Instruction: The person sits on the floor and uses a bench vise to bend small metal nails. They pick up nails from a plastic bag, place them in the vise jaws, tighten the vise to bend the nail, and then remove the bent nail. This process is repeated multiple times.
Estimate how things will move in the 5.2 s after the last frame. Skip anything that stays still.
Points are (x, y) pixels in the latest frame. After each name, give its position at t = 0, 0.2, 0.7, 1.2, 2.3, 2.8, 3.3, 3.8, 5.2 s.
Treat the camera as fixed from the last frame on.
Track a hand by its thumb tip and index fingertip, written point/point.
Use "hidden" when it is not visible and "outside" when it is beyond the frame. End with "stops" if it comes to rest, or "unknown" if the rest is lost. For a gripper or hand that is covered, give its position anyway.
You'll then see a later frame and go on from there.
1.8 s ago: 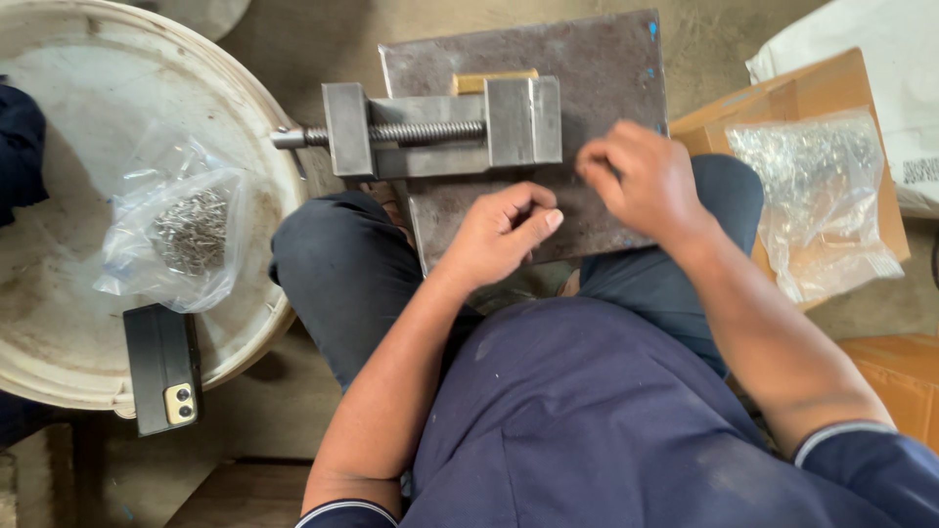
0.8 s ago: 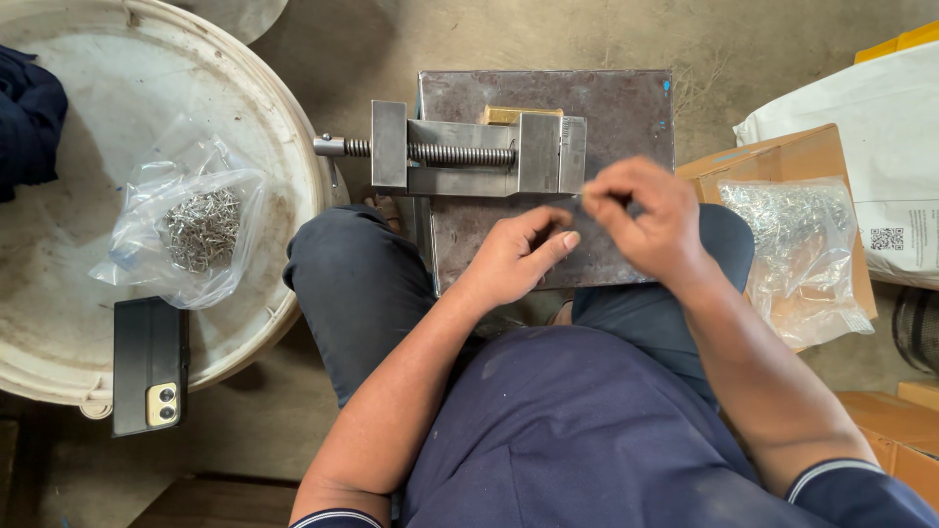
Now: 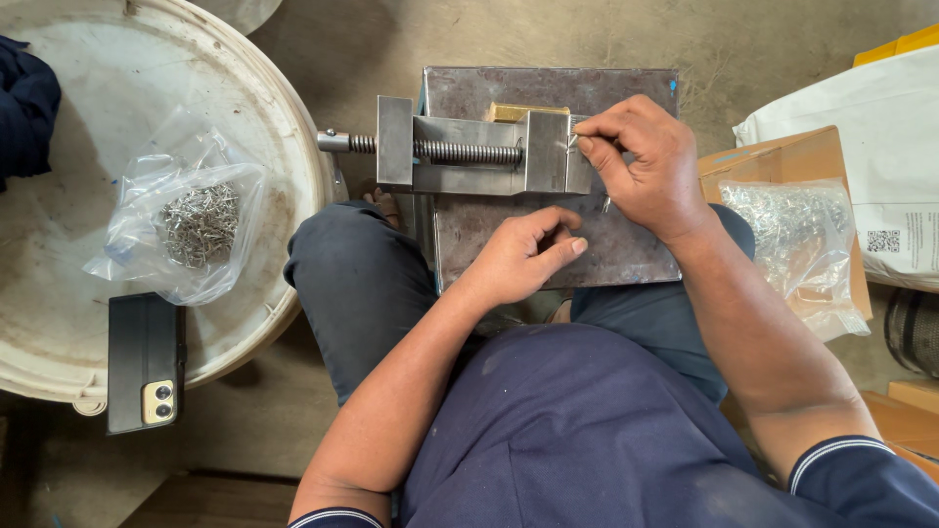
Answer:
small bent metal nail: hidden hidden (616, 191) (611, 200) (577, 233) (588, 225) (573, 151) (575, 145) hidden
left hand: (581, 247)/(578, 230) (580, 245)/(576, 229) (578, 240)/(576, 230) (584, 244)/(580, 231) (579, 248)/(567, 247) (584, 251)/(574, 240) (585, 252)/(577, 239) (587, 254)/(579, 241) (580, 245)/(573, 232)
right hand: (586, 141)/(586, 132) (618, 143)/(616, 133) (626, 195)/(629, 185) (616, 202)/(621, 199) (590, 237)/(587, 222) (601, 220)/(605, 213) (584, 150)/(589, 146) (586, 145)/(589, 141) (633, 185)/(633, 178)

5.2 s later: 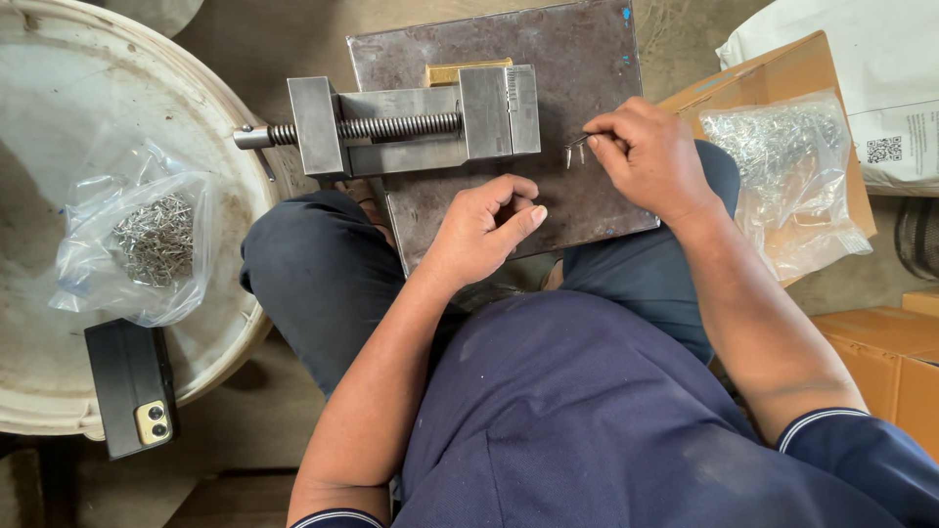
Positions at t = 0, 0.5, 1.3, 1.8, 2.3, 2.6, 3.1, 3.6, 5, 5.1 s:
small bent metal nail: (580, 138) (578, 154) (536, 189) (521, 116) (519, 112) (521, 110) (521, 107) (512, 112) hidden hidden
left hand: (542, 214)/(535, 200) (541, 212)/(535, 204) (525, 193)/(533, 210) (544, 209)/(537, 210) (549, 216)/(539, 212) (549, 218)/(539, 212) (550, 221)/(541, 215) (551, 222)/(541, 215) (548, 213)/(545, 198) (546, 212)/(547, 203)
right hand: (593, 139)/(593, 131) (595, 144)/(601, 141) (544, 192)/(545, 183) (529, 116)/(531, 109) (527, 111)/(528, 106) (528, 109)/(529, 103) (529, 104)/(531, 100) (523, 111)/(523, 104) (557, 182)/(562, 177) (552, 186)/(557, 182)

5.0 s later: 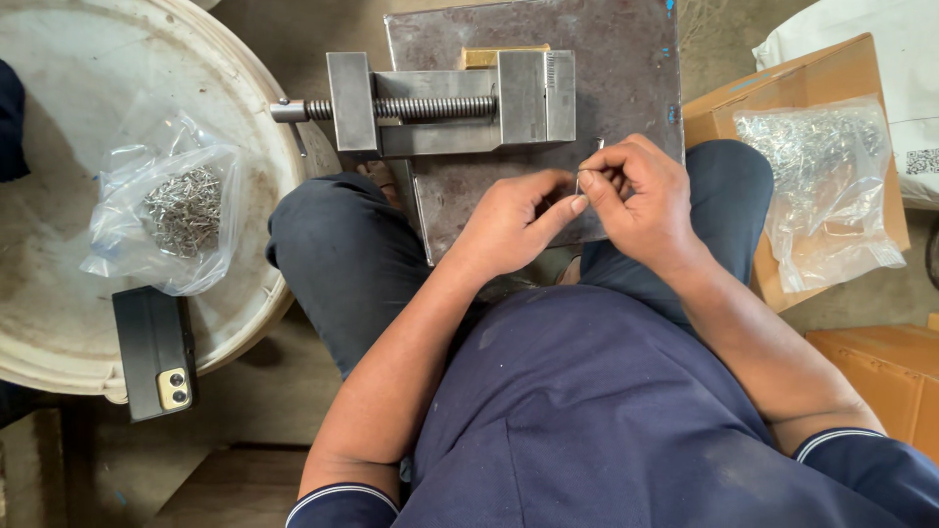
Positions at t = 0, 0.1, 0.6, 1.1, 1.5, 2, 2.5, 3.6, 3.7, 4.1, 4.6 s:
small bent metal nail: (578, 183) (574, 183) (575, 190) (584, 150) (558, 92) (555, 94) hidden hidden hidden hidden hidden
small bent metal nail: hidden hidden hidden hidden hidden hidden (604, 149) (574, 185) (575, 184) (579, 186) (571, 99)
left hand: (579, 203)/(575, 188) (577, 202)/(577, 194) (576, 206)/(572, 206) (571, 197)/(569, 179) (575, 207)/(569, 187) (578, 209)/(574, 187) (576, 205)/(571, 186) (573, 197)/(561, 204) stops
right hand: (589, 173)/(595, 168) (584, 177)/(589, 173) (584, 187)/(587, 183) (599, 148)/(601, 141) (576, 92)/(574, 85) (571, 95)/(567, 85) (621, 130)/(622, 121) (598, 186)/(589, 175) (592, 188)/(587, 177) (595, 182)/(596, 177) (585, 102)/(593, 96)

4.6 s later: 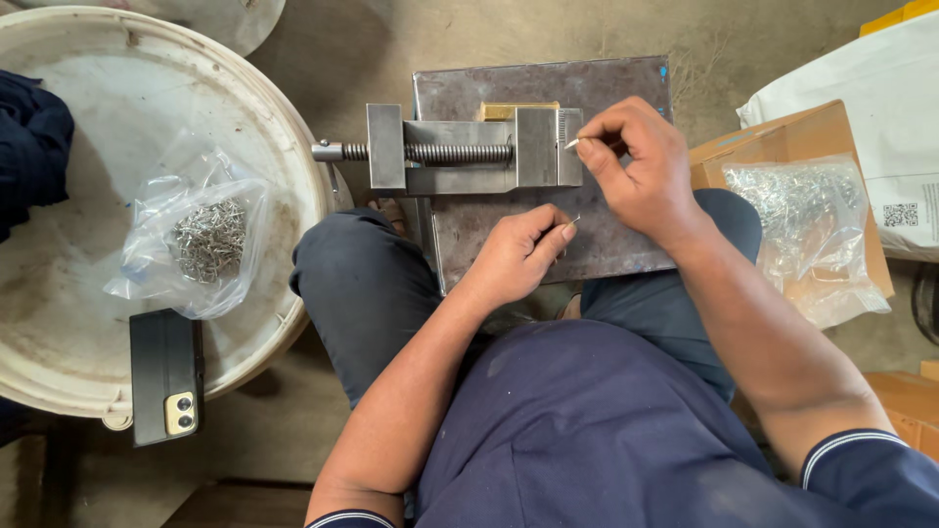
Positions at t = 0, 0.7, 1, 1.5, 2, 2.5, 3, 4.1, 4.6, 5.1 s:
small bent metal nail: (575, 219) (570, 217) (577, 227) (570, 155) (564, 148) (559, 144) (556, 147) hidden hidden hidden
left hand: (572, 231)/(568, 237) (568, 228)/(567, 240) (568, 232)/(568, 247) (571, 233)/(568, 235) (577, 241)/(570, 240) (577, 242)/(570, 239) (576, 242)/(570, 236) (510, 260)/(509, 250) (504, 232)/(502, 226) (501, 231)/(499, 225)
right hand: (584, 147)/(591, 141) (586, 164)/(589, 153) (589, 231)/(588, 221) (583, 158)/(588, 151) (570, 150)/(576, 143) (570, 144)/(574, 135) (567, 146)/(571, 141) (789, 181)/(788, 173) (750, 284)/(756, 278) (725, 270)/(732, 268)

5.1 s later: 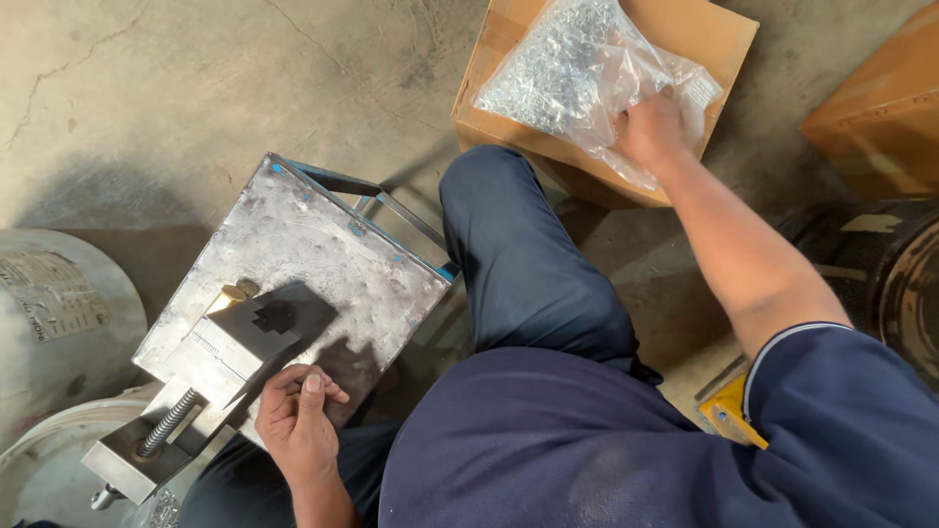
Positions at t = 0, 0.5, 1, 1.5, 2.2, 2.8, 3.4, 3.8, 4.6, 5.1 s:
bunch of small metal nails: hidden hidden (685, 67) (571, 97) (326, 333) stops
small bent metal nail: hidden hidden hidden hidden hidden hidden (328, 331) (305, 397) (222, 372) (221, 367)
left hand: (312, 380)/(311, 372) (330, 352)/(329, 346) (321, 366)/(319, 356) (303, 397)/(301, 388) (318, 399)/(318, 388) (316, 395)/(317, 382) (313, 391)/(317, 378) (309, 398)/(330, 391) (310, 402)/(316, 379) (311, 400)/(318, 381)
right hand: (609, 117)/(616, 105) (606, 100)/(614, 99) (652, 47)/(656, 35) (579, 83)/(582, 82) (321, 321)/(315, 308) (342, 322)/(324, 305) (333, 330)/(325, 326) (304, 401)/(287, 399) (221, 368)/(221, 363) (222, 363)/(222, 362)

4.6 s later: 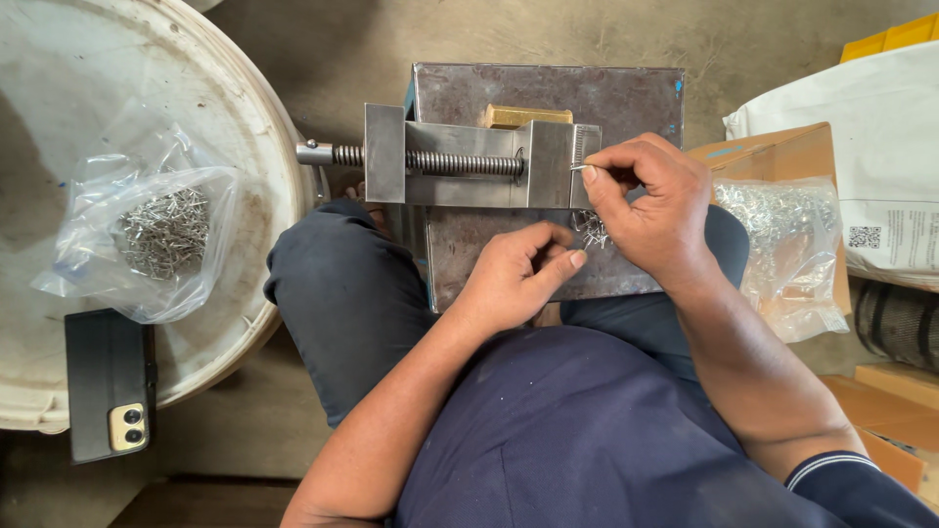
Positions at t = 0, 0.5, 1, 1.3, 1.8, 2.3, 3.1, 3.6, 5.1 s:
small bent metal nail: hidden hidden hidden hidden hidden hidden (598, 241) (580, 240) (571, 178)
left hand: (579, 259)/(569, 245) (582, 259)/(570, 248) (583, 261)/(571, 249) (582, 261)/(572, 248) (584, 258)/(572, 244) (571, 252)/(565, 242) (585, 263)/(586, 221) (573, 249)/(570, 261) (571, 249)/(563, 236)
right hand: (590, 165)/(597, 163) (589, 162)/(596, 163) (589, 161)/(596, 161) (589, 162)/(596, 162) (589, 184)/(589, 172) (653, 224)/(653, 211) (620, 241)/(614, 242) (592, 246)/(592, 238) (641, 231)/(647, 227)

